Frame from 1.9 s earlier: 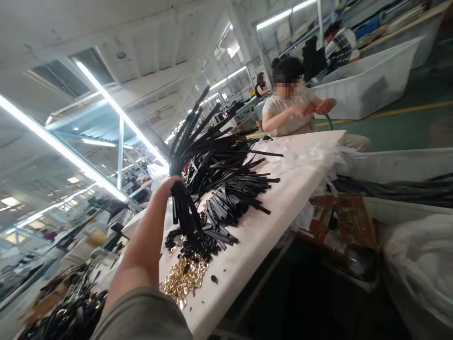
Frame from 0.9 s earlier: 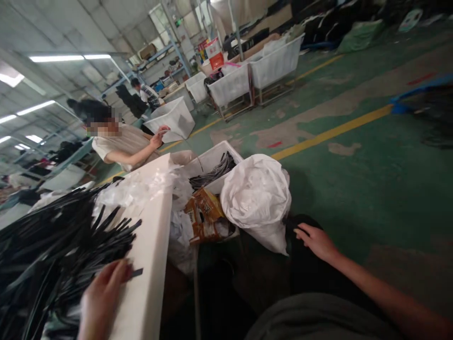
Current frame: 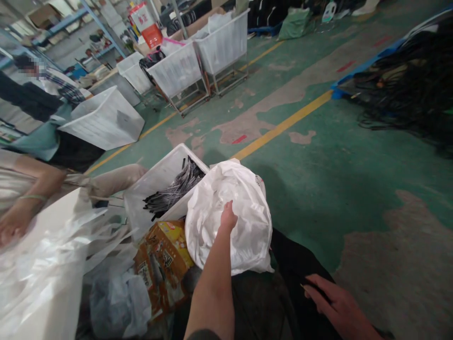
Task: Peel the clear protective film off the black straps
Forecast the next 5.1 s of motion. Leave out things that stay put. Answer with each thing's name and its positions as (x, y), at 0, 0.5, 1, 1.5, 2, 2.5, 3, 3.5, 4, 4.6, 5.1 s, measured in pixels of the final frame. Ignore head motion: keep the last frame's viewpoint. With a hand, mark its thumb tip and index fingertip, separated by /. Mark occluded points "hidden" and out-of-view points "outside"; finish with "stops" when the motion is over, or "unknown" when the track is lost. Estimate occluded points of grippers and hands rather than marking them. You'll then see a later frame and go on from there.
black strap: (311, 291) (313, 288) outside outside outside outside outside outside outside outside outside
clear plastic sleeve: hidden (225, 225) outside outside outside outside outside outside outside outside outside
left hand: (236, 217)/(234, 202) (228, 227)/(226, 227) outside outside outside outside outside outside outside outside outside
right hand: (305, 287)/(301, 288) (304, 285)/(300, 289) outside outside outside outside outside outside outside outside outside

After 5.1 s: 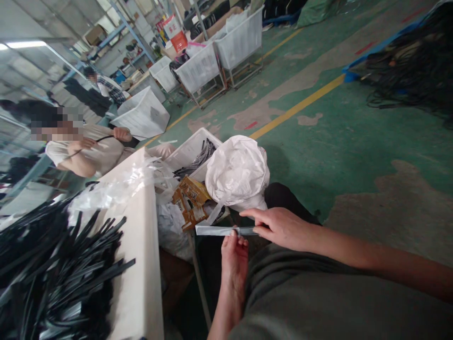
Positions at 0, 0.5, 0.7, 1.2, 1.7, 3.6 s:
black strap: (245, 231) (248, 229) (250, 224) (251, 221) (247, 222) (220, 161)
clear plastic sleeve: (214, 230) (225, 229) (224, 227) (226, 223) (231, 223) (214, 165)
left hand: (233, 231)/(235, 230) (238, 230)/(238, 229) (225, 228)/(225, 228) (225, 225)/(224, 226) (235, 222)/(235, 222) (180, 192)/(181, 193)
right hand: (257, 228)/(240, 216) (253, 226)/(237, 215) (259, 223)/(243, 213) (263, 214)/(250, 208) (252, 214)/(241, 209) (248, 130)/(248, 134)

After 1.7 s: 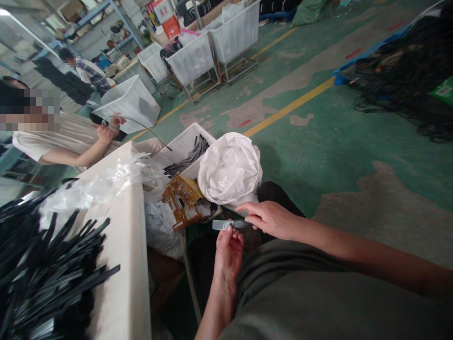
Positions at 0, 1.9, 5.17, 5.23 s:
black strap: (242, 225) (214, 159) hidden hidden
clear plastic sleeve: (226, 225) (208, 163) hidden hidden
left hand: (230, 224)/(229, 224) (171, 190)/(172, 192) unknown
right hand: (248, 217)/(236, 211) (245, 127)/(244, 132) unknown

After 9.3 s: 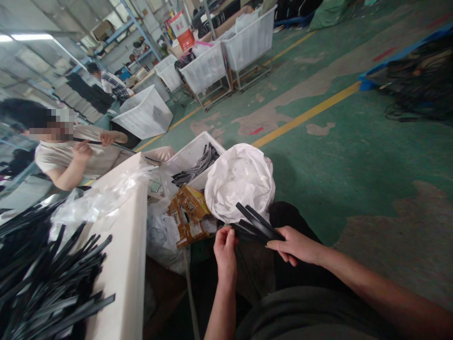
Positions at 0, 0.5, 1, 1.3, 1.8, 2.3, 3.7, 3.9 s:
small bunch of black straps: (262, 230) (275, 207) (276, 202) (277, 202) (275, 201) (258, 228) (236, 179) (233, 179)
clear plastic sleeve: hidden hidden hidden (232, 200) (230, 207) (246, 253) (252, 261) (250, 260)
right hand: (266, 244)/(273, 248) (275, 215)/(279, 222) (276, 209)/(280, 217) (277, 208)/(281, 216) (275, 208)/(277, 215) (265, 246)/(269, 254) (238, 195)/(237, 198) (234, 194)/(232, 197)

